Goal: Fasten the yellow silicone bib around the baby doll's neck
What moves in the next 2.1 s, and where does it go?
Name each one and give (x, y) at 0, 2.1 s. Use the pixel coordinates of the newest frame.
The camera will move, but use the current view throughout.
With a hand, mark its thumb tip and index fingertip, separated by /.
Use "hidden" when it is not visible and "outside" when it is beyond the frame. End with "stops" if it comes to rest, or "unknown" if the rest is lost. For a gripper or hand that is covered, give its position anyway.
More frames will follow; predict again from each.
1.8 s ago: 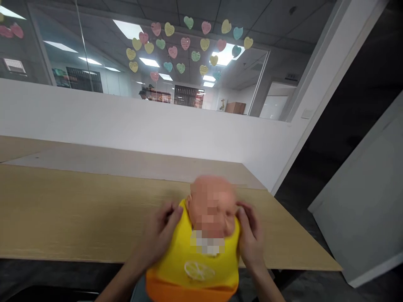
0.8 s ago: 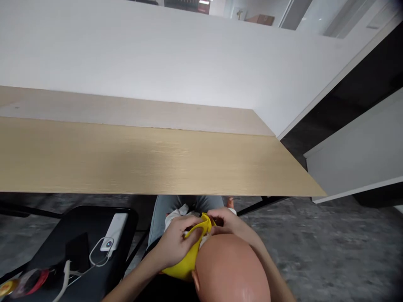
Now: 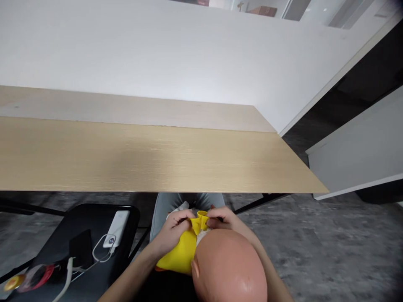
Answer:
baby doll: (220, 254) (224, 160)
yellow silicone bib with orange pocket: (183, 249) (207, 196)
left hand: (190, 224)/(195, 227) (185, 148)/(184, 161)
right hand: (209, 225)/(212, 228) (249, 158)/(242, 163)

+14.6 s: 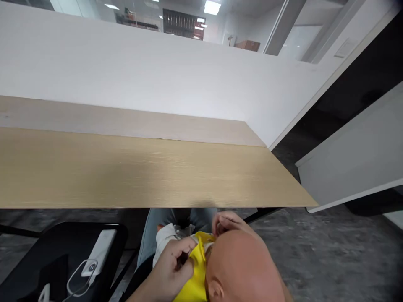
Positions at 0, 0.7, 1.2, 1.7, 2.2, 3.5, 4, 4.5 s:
baby doll: (227, 260) (221, 275) (219, 275) (218, 272) (217, 273) (216, 272) (217, 248) (221, 208)
yellow silicone bib with orange pocket: (196, 270) (188, 268) (185, 271) (180, 274) (185, 271) (182, 258) (180, 250) (187, 233)
left hand: (195, 257)/(192, 264) (193, 245)/(190, 248) (188, 252)/(184, 251) (183, 254)/(176, 254) (188, 269)/(186, 256) (185, 262)/(188, 245) (183, 242)/(185, 235) (180, 194)/(184, 193)
right hand: (217, 218)/(215, 237) (198, 232)/(205, 241) (200, 234)/(204, 244) (201, 228)/(205, 239) (199, 226)/(203, 231) (231, 267)/(221, 242) unknown

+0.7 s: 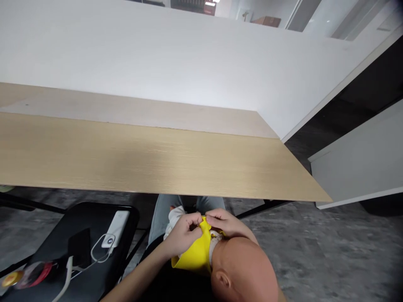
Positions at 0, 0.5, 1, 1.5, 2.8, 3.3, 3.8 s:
baby doll: (227, 258) (225, 258) (224, 256) (223, 256) (222, 255) (224, 234) (231, 197)
yellow silicone bib with orange pocket: (195, 250) (192, 252) (188, 254) (193, 252) (190, 241) (188, 234) (197, 218)
left hand: (201, 229)/(198, 232) (196, 235)/(193, 234) (192, 237)/(184, 236) (196, 250)/(195, 239) (194, 244)/(196, 230) (192, 226)/(193, 220) (191, 181)/(194, 180)
right hand: (206, 218)/(212, 227) (208, 220)/(212, 230) (209, 215)/(212, 225) (207, 213)/(210, 218) (237, 253)/(228, 229) unknown

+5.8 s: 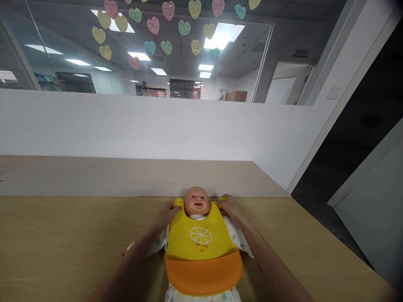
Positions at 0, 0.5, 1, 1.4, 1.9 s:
left hand: (184, 210)/(184, 214) (185, 214)/(185, 213) (186, 196)/(187, 204) (194, 196)/(194, 199) (194, 205)/(193, 192)
right hand: (216, 201)/(219, 203) (208, 200)/(213, 197) (215, 191)/(221, 183) (213, 209)/(206, 206) (213, 204)/(203, 196)

